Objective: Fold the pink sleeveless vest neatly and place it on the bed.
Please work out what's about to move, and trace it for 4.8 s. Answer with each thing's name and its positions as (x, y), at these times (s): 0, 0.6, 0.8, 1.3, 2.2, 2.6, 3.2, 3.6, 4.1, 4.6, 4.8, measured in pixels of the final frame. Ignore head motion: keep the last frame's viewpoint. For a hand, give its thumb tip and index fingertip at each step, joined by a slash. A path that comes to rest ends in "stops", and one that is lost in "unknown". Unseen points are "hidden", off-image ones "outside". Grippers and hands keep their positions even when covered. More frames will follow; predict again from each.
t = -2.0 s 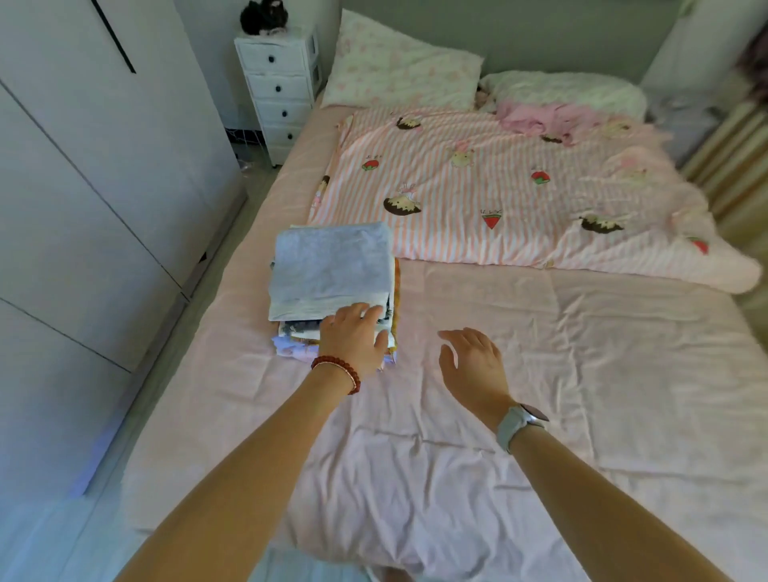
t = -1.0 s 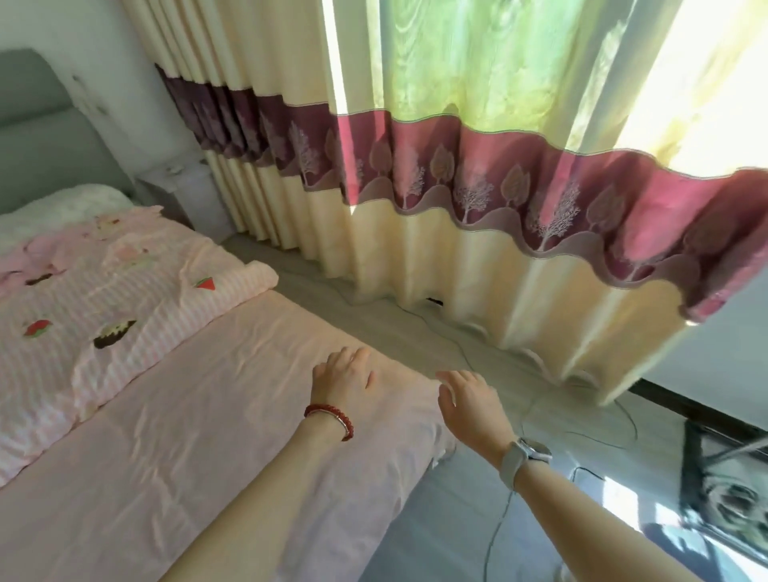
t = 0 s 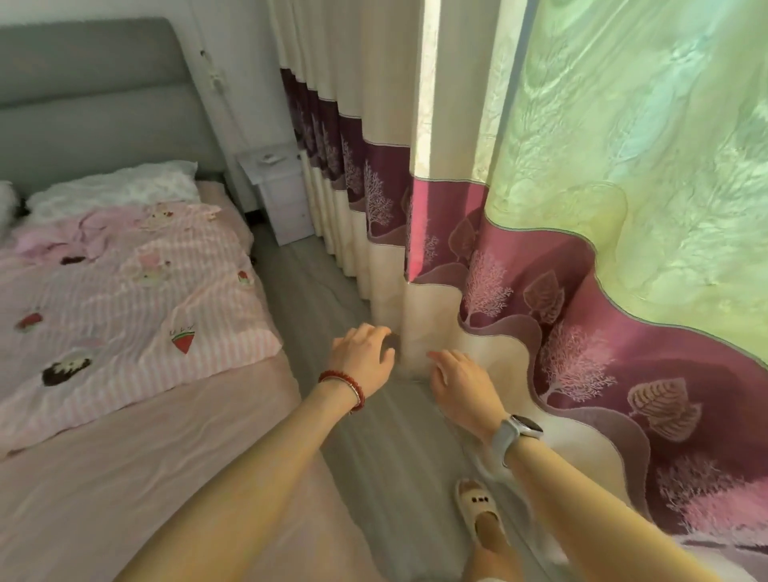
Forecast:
pink sleeveless vest: (74, 233) (74, 233) (74, 233) (74, 233) (74, 233) (90, 229) (84, 226) (135, 250) (150, 326) (137, 544) outside
left hand: (390, 347)/(387, 329) (350, 228)/(340, 223) (310, 202)/(301, 199) (189, 173)/(177, 171) (103, 266)/(81, 264) (99, 270)/(81, 271) (133, 253)/(108, 240) (119, 234)/(113, 244) (107, 335)/(105, 348) outside outside
right hand: (436, 369)/(428, 356) (386, 226)/(375, 219) (347, 206)/(336, 200) (226, 183)/(217, 181) (106, 243)/(87, 238) (96, 249)/(103, 250) (121, 224)/(118, 232) (119, 182)/(111, 189) (130, 251)/(127, 259) (37, 450)/(49, 452) outside

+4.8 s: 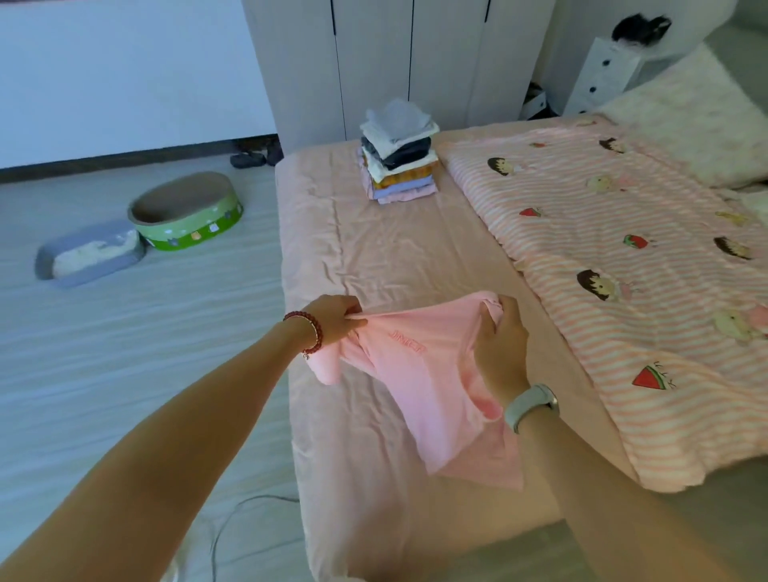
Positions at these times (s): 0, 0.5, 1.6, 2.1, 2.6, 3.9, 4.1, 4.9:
pink sleeveless vest: (430, 378) (433, 327) (449, 221) (432, 303) (419, 350) (422, 371) (420, 369) (423, 356)
left hand: (362, 318)/(357, 320) (357, 247)/(342, 247) outside (399, 188)/(385, 162) (343, 380)/(323, 383) (364, 441)/(363, 432) (389, 379)/(388, 378) (385, 265)/(371, 262)
right hand: (490, 305)/(488, 298) (570, 200)/(578, 193) outside (510, 194)/(525, 175) (489, 408)/(495, 407) (451, 477)/(448, 473) (468, 409)/(464, 401) (463, 280)/(475, 278)

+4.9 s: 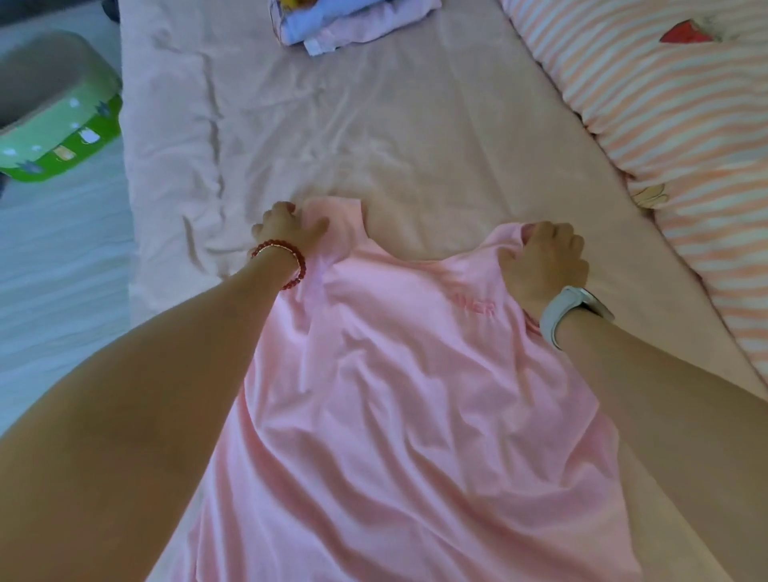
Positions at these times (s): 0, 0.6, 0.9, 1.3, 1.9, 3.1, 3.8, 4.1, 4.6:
pink sleeveless vest: (414, 432) (412, 402) (415, 456) outside outside outside outside outside outside
left hand: (320, 218)/(291, 208) (322, 154)/(309, 134) (308, 215)/(311, 208) (227, 537)/(271, 494) outside outside outside (299, 537)/(290, 477) (219, 410)/(230, 413)
right hand: (508, 245)/(535, 235) (591, 167)/(613, 147) (583, 236)/(579, 225) outside/(619, 509) outside outside outside outside (666, 497)/(666, 493)

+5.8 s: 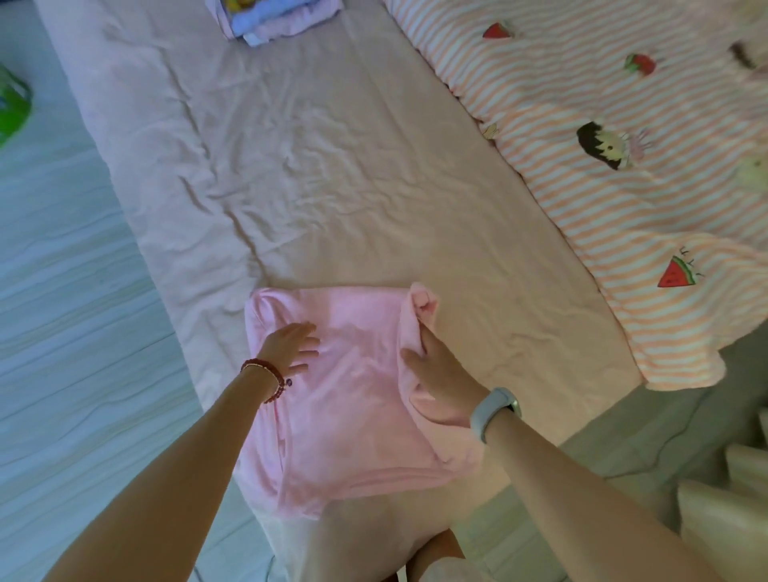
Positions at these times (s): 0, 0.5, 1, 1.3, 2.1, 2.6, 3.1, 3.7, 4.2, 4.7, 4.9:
pink sleeveless vest: (354, 396) (324, 399) (328, 403) (331, 396) (322, 396) (308, 393) (318, 390) (318, 395) stops
left hand: (316, 327)/(322, 330) (275, 375)/(278, 389) (284, 379)/(280, 392) (288, 383)/(281, 372) (322, 419)/(304, 408) (257, 423)/(261, 428) (285, 456)/(270, 468) (279, 459)/(269, 465) (268, 433)/(246, 413) (261, 298)/(259, 304) (238, 303)/(240, 304)
right hand: (406, 346)/(406, 310) (365, 403)/(359, 382) (341, 468)/(325, 456) (370, 369)/(358, 355) (329, 332)/(321, 313) (284, 275)/(289, 274) (365, 404)/(360, 399) (397, 485)/(401, 487) (403, 448)/(403, 444) (365, 295)/(363, 283) (372, 286)/(387, 288)

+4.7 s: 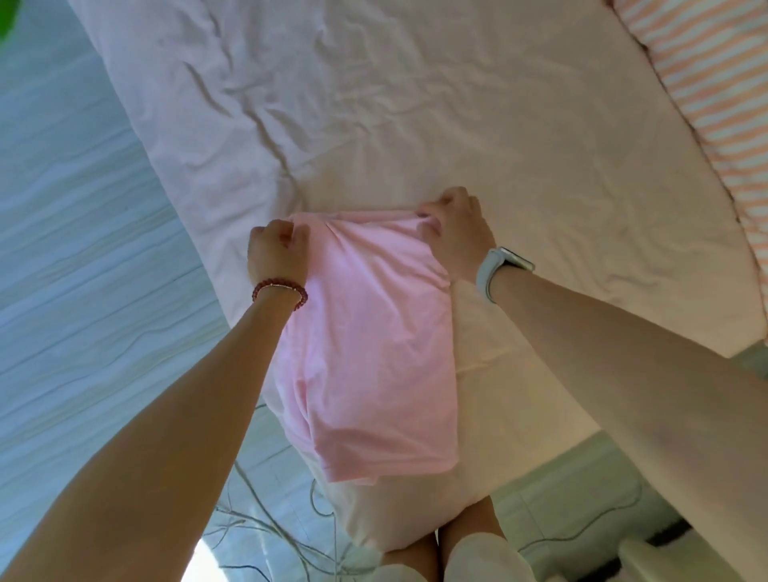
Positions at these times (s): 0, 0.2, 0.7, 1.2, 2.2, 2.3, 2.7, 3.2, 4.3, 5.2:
pink sleeveless vest: (372, 348) (369, 344) (375, 345) (414, 304) (442, 282) (435, 282) (436, 286) (440, 289) (423, 278) (430, 292)
left hand: (298, 225)/(295, 232) (271, 231)/(272, 233) (365, 230)/(352, 197) (322, 207)/(318, 229) (377, 225)/(365, 205) (405, 300)/(401, 282) (391, 321)/(388, 326) (399, 320)/(397, 326) (278, 259)/(284, 262) (371, 300)/(346, 266)
right hand: (425, 222)/(422, 208) (434, 212)/(451, 214) (440, 287)/(445, 299) (509, 261)/(511, 263) (525, 306)/(543, 285) (481, 364)/(489, 336) (534, 339)/(529, 333) (514, 348)/(513, 364) (422, 405)/(411, 361) (355, 153)/(359, 153)

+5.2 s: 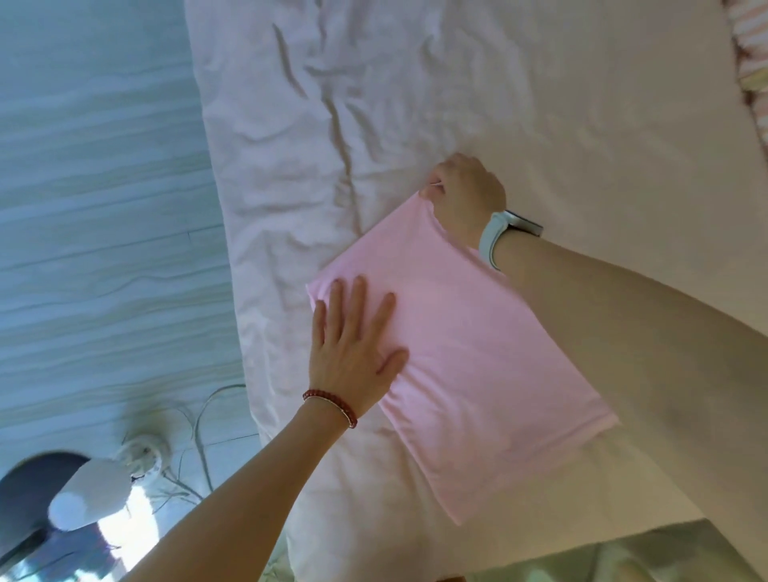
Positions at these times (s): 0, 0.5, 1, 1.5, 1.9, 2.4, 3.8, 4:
pink sleeveless vest: (462, 354) (465, 355) (468, 355) (457, 316) (456, 346) (459, 354) (468, 417) (406, 453)
left hand: (399, 347)/(381, 299) (354, 289)/(327, 269) (354, 286)/(336, 279) (345, 206)/(336, 188) (378, 437)/(421, 415) (372, 332)/(336, 320) (387, 378)/(371, 348) (304, 405)/(295, 362)
right hand: (429, 182)/(431, 182) (428, 204)/(418, 178) (431, 204)/(431, 192) (520, 152)/(519, 136) (580, 375)/(539, 365) (519, 300)/(542, 265) (559, 414)/(562, 396) (526, 455)/(535, 411)

